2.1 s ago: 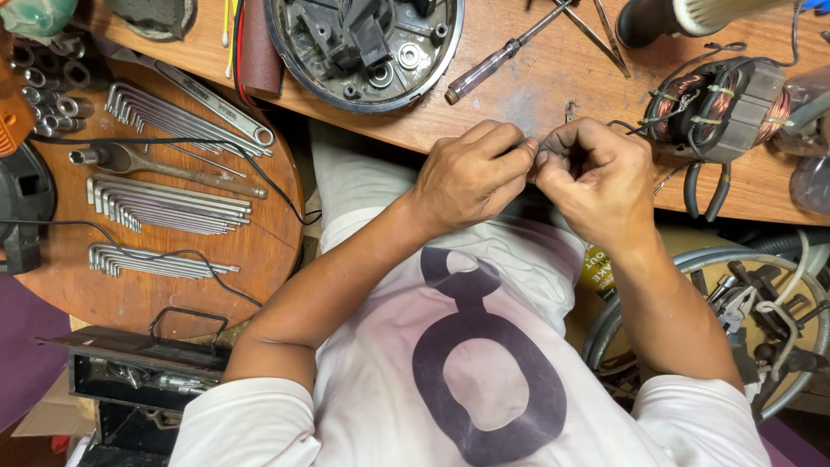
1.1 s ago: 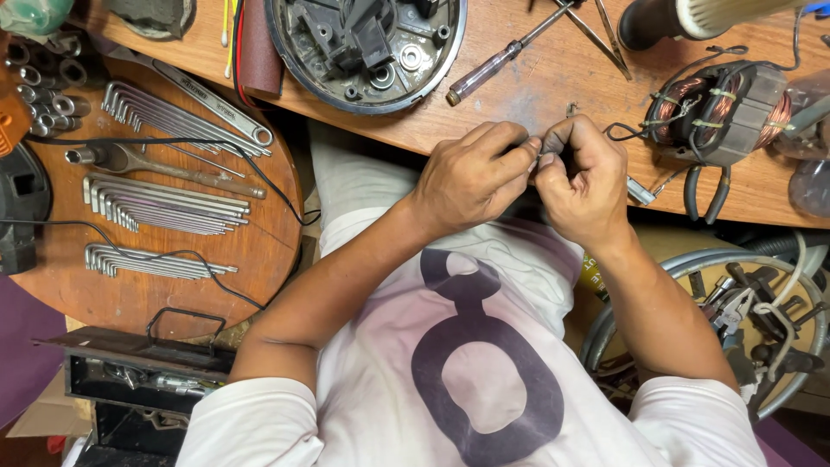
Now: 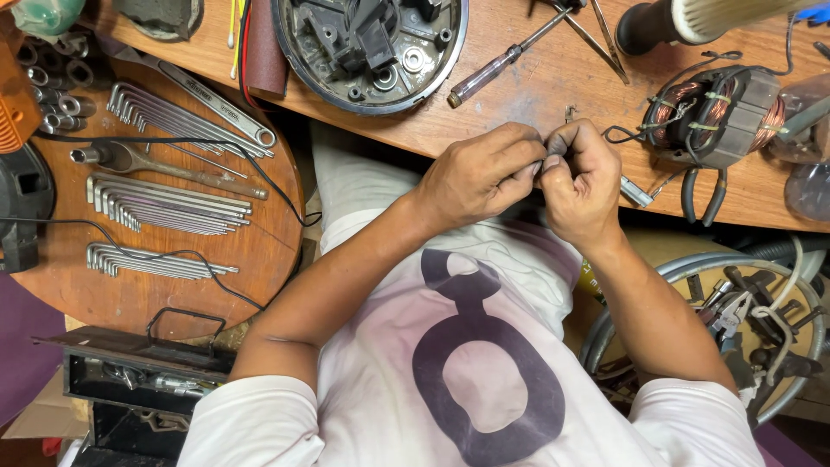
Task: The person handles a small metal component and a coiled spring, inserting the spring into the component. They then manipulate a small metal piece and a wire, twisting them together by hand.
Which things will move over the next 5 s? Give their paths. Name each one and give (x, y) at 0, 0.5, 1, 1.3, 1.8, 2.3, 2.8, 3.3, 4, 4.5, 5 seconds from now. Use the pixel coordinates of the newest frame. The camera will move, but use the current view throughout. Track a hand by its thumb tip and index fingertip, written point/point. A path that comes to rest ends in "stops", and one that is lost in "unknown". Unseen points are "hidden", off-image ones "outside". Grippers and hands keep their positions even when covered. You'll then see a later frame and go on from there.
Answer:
rectangular metal carbon brush holder: hidden hidden (523, 176) (520, 201) (518, 217) (525, 184) (519, 180) (511, 180) stops
small coiled spring: hidden hidden hidden hidden hidden (550, 177) (545, 177) hidden hidden (545, 194) (539, 184)
left hand: (533, 164)/(547, 157) (531, 158)/(552, 151) (520, 153)/(533, 143) (522, 171)/(533, 162) (530, 194)/(536, 179) (536, 187)/(553, 157) (534, 181)/(554, 161) (539, 181)/(546, 166) (543, 181)/(545, 173) (533, 196)/(540, 194) (528, 188)/(548, 169)
right hand: (550, 155)/(550, 159) (556, 162)/(552, 164) (543, 155)/(545, 151) (538, 166)/(535, 172) (546, 189)/(548, 172) (566, 183)/(569, 173) (557, 184)/(564, 177) (552, 186)/(556, 183) (556, 182)/(560, 178) (553, 198)/(553, 195) (552, 184)/(556, 180)

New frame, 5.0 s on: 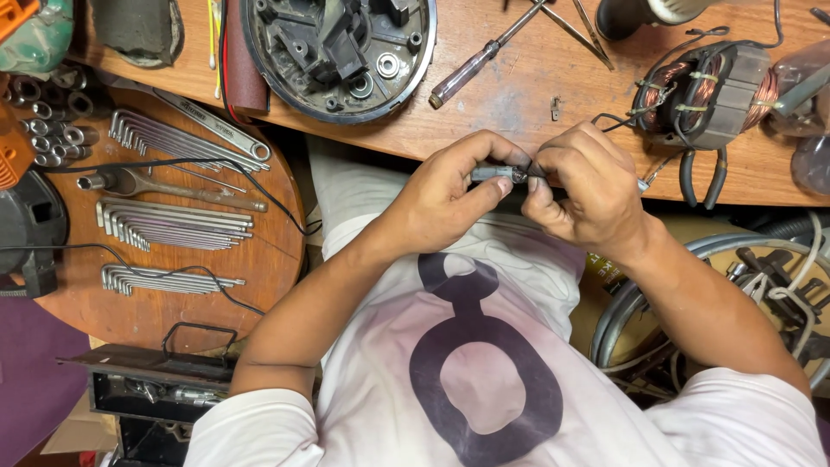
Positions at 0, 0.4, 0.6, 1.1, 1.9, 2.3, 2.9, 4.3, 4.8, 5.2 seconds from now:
left hand: (508, 179)/(527, 159) (510, 184)/(520, 162) (514, 182)/(520, 163) (511, 173)/(512, 159) (505, 179)/(501, 169) (515, 179)/(510, 172) (496, 173)/(493, 160) (497, 182)/(510, 150) stops
right hand: (532, 173)/(537, 169) (528, 174)/(537, 166) (526, 173)/(536, 167) (524, 171)/(533, 168) (520, 180)/(522, 179) (528, 178)/(531, 178) (514, 180)/(516, 178) (518, 189)/(521, 178) (520, 179)/(516, 168) (525, 169)/(522, 166)

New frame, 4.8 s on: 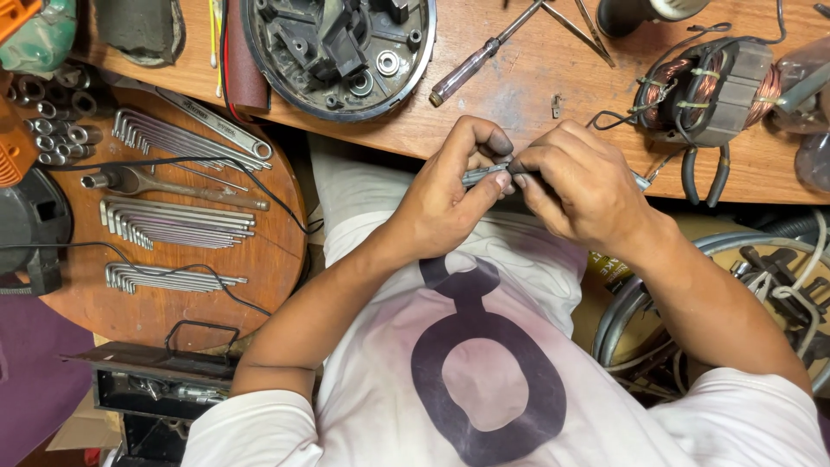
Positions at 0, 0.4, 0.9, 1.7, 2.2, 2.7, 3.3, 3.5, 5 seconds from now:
rectangular metal carbon brush holder: (484, 174) (486, 169) (504, 141) (514, 144) (490, 148) (491, 145) (497, 150) (500, 152) hidden
small coiled spring: hidden (513, 161) (526, 134) (532, 143) (507, 149) hidden hidden hidden hidden
left hand: (500, 173)/(505, 146) (504, 167)/(504, 143) (513, 145)/(516, 124) (516, 151)/(519, 122) (508, 159)/(511, 132) (514, 154)/(520, 146) (519, 158)/(524, 158) (516, 160)/(521, 153) (515, 155)/(534, 148)
right hand: (520, 176)/(516, 165) (525, 166)/(522, 163) (536, 150)/(535, 140) (535, 150)/(539, 139) (528, 150)/(526, 146) (533, 155)/(533, 147) (534, 152)/(534, 151) (531, 155)/(529, 152) (586, 129)/(582, 116)

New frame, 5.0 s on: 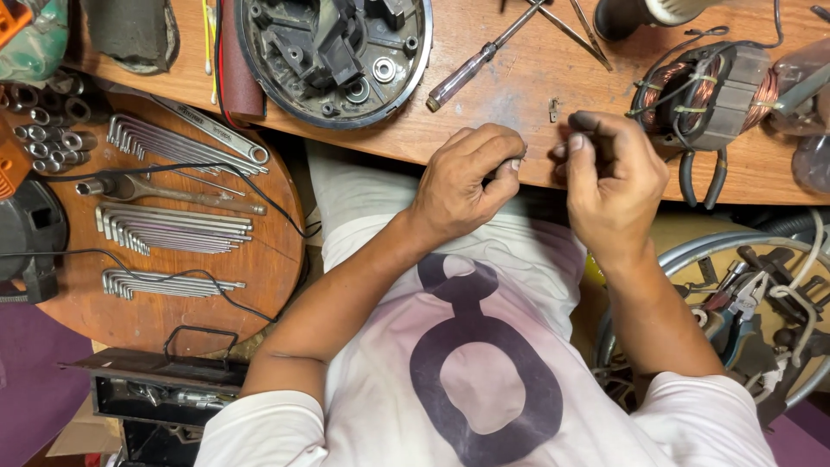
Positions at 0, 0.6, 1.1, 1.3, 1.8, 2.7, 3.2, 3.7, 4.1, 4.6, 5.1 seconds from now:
small metal terminal clip: (554, 110) (549, 113) (521, 132) (519, 134) (520, 135) (517, 139) (517, 140) stops
left hand: (515, 158)/(533, 151) (503, 140)/(517, 133) (508, 137)/(521, 130) (506, 138)/(518, 131) stops
right hand: (585, 133)/(580, 120) (556, 115)/(558, 115) (526, 136)/(532, 126) (523, 139)/(527, 128) (526, 142)/(528, 128) (530, 141)/(526, 152) (527, 145)/(533, 137) (529, 145)/(531, 142) (542, 144)/(541, 134) (537, 133)/(535, 138) (551, 122)/(545, 131)

